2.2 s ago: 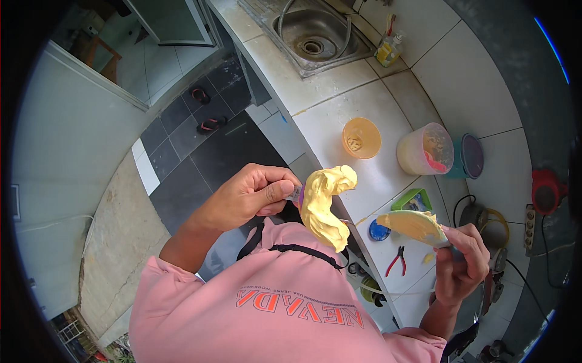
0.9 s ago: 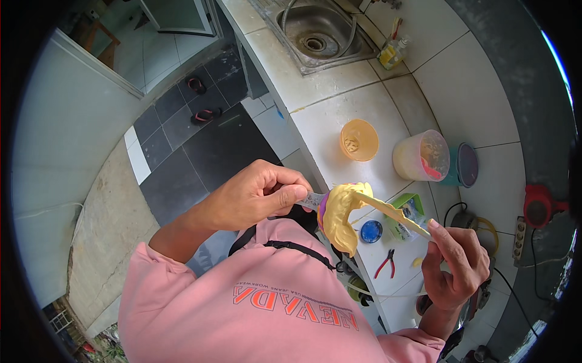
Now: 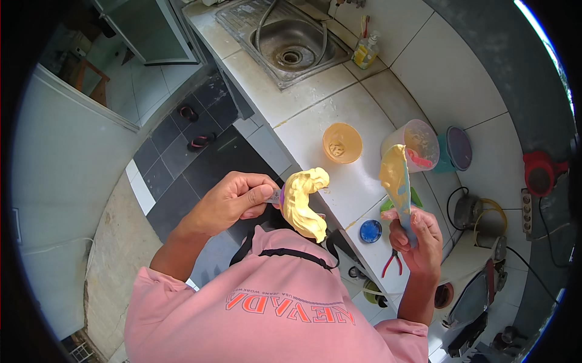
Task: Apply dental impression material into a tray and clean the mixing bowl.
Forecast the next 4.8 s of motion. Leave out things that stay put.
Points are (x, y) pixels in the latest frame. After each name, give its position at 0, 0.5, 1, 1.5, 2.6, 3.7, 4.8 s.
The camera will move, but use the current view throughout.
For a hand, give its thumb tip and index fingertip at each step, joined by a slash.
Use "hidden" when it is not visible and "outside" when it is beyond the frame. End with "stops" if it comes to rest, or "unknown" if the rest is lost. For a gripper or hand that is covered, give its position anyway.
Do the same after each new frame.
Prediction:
dental impression tray with yellow paste: (296, 201) (302, 214) (315, 224) (338, 236) (354, 253) (354, 232) (339, 207)
light blue mixing spatula: (400, 192) (379, 226) (368, 238) (370, 237) (361, 232) (425, 226) (416, 248)
left hand: (273, 187)/(278, 204) (275, 193)/(284, 209) (284, 198)/(298, 209) (300, 206)/(309, 222) (317, 213)/(315, 233) (312, 202)/(315, 217) (321, 213)/(324, 217)
right hand: (421, 213)/(387, 214) (386, 240)/(387, 221) (372, 248)/(366, 233) (370, 246)/(366, 229) (362, 240)/(349, 230) (420, 245)/(405, 233) (418, 259)/(408, 252)

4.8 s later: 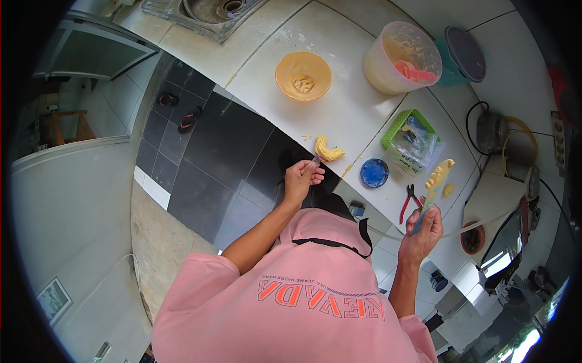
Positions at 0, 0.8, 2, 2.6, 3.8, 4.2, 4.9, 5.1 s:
light blue mixing spatula: (431, 192) (392, 195) (293, 179) (350, 188) (338, 183) (323, 191) (318, 160) (263, 163)
orange mixing bowl: (303, 77) (299, 75) (268, 78) (263, 142) (274, 174) (269, 166) (220, 105) (195, 86)
left hand: (313, 161)/(318, 165) (291, 67)/(324, 83) (245, 64)/(278, 64) (238, 118)/(262, 117) (262, 149)/(289, 168) (257, 143)/(288, 164) (246, 82)/(275, 91) (240, 65)/(281, 71)
right hand: (434, 208)/(422, 198) (394, 214)/(381, 201) (294, 191)/(296, 180) (351, 201)/(355, 191) (338, 197)/(346, 185) (318, 207)/(328, 198) (324, 190)/(325, 165) (271, 178)/(271, 165)

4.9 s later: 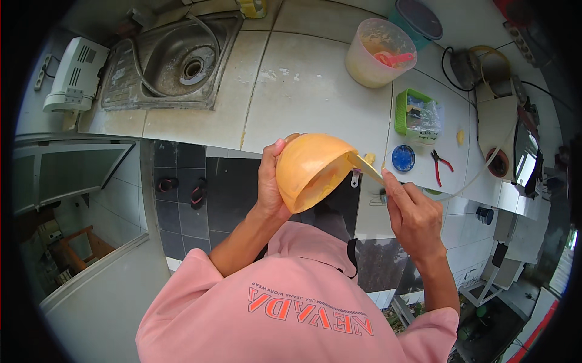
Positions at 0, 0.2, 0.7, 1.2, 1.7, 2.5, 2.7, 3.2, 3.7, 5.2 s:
light blue mixing spatula: (375, 174) (330, 200) (464, 172) (374, 132) (366, 141) (367, 141) (369, 137) (369, 139) (393, 132) (380, 144)
orange mixing bowl: (314, 171) (318, 154) (338, 118) (352, 115) (342, 118) (344, 116) (348, 119) (352, 115) (357, 120) (366, 97)
left hand: (278, 137)/(308, 133) (272, 123)/(311, 113) (292, 96)/(332, 83) (300, 79)/(347, 74) (292, 72)/(342, 73) (285, 62)/(341, 64) (285, 64)/(342, 63) (287, 61)/(341, 61) (301, 65)/(344, 64) (309, 81)/(352, 60)
right hand: (390, 195)/(384, 175) (345, 209)/(337, 198) (466, 220)/(474, 189) (399, 170)/(391, 136) (400, 170)/(383, 135) (401, 175)/(390, 140) (404, 176)/(395, 140) (400, 178)/(393, 144) (414, 167)/(408, 134) (388, 174)/(401, 155)

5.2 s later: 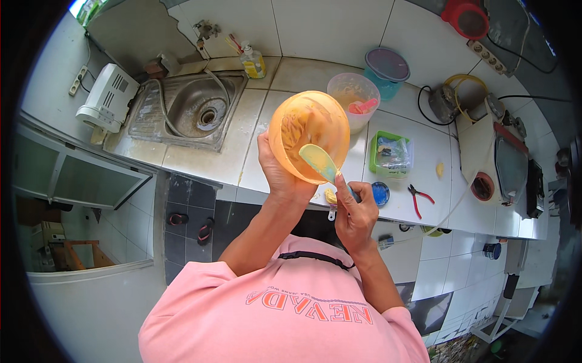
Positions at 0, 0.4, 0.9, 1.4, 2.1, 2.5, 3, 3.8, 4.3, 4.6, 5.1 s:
light blue mixing spatula: (327, 172) (330, 168) (351, 172) (346, 180) (345, 174) (344, 199) (363, 214) (351, 217) (333, 227) (334, 235) (331, 230)
orange mixing bowl: (309, 136) (300, 135) (303, 161) (291, 149) (287, 157) (286, 147) (275, 223) (279, 227) (288, 210) (286, 189) (286, 193)
left hand: (269, 128)/(297, 111) (266, 127)/(290, 112) (264, 136)/(293, 127) (248, 134)/(276, 119) (241, 130)/(275, 114) (252, 136)/(276, 127) (250, 212)/(271, 208) (254, 216)/(276, 213) (264, 204)/(280, 196) (261, 188)/(276, 177) (260, 186)/(272, 175)
right hand: (341, 197)/(340, 176) (340, 193)/(340, 174) (370, 187)/(367, 176) (357, 203)/(351, 191) (366, 190)/(357, 170) (361, 208)/(350, 198) (364, 226)/(368, 217) (354, 230)/(355, 217) (336, 240)/(337, 226) (339, 249)/(334, 232) (338, 240)/(335, 234)

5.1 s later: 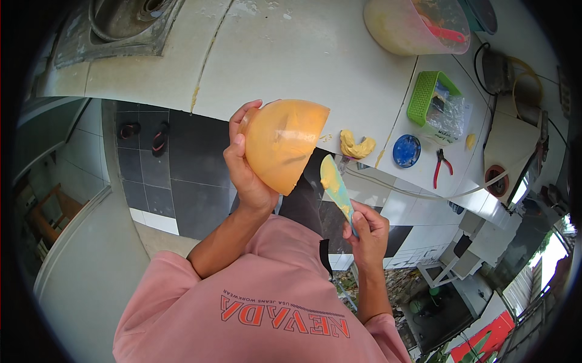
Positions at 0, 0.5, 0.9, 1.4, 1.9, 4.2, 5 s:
light blue mixing spatula: (340, 195) (364, 176) (383, 176) (378, 181) (377, 177) (381, 143) (383, 156)
orange mixing bowl: (284, 143) (263, 147) (253, 148) (245, 152) (242, 154) hidden (232, 164)
left hand: (236, 132)/(258, 100) (219, 141)/(239, 110) (209, 143)/(229, 114) (202, 148)/(222, 119) (200, 151)/(217, 123) unknown
right hand: (349, 215)/(344, 201) (368, 192)/(373, 178) (389, 193)/(393, 180) (387, 195)/(388, 182) (387, 193)/(387, 179) (408, 158)/(395, 142) (410, 179)/(399, 159)

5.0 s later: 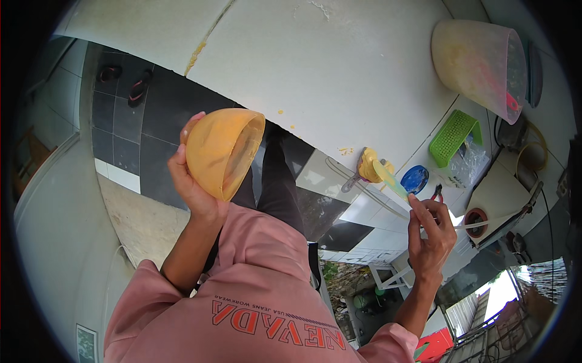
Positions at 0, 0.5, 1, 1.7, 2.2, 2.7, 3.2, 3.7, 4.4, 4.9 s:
light blue mixing spatula: (397, 185) (389, 199) (393, 209) (397, 215) (402, 214) (415, 289) (368, 222) hidden hidden hidden
orange mixing bowl: (225, 152) (247, 174) (275, 202) (312, 236) (311, 242) (350, 247) (348, 174) hidden hidden hidden
right hand: (415, 216)/(414, 197) (398, 224)/(400, 208) (389, 223)/(395, 211) (381, 221)/(388, 208) (385, 216)/(392, 203) (368, 250)/(379, 235) (422, 201)/(434, 192) (448, 192)/(455, 186) (523, 96)/(533, 83) (504, 83)/(525, 69)

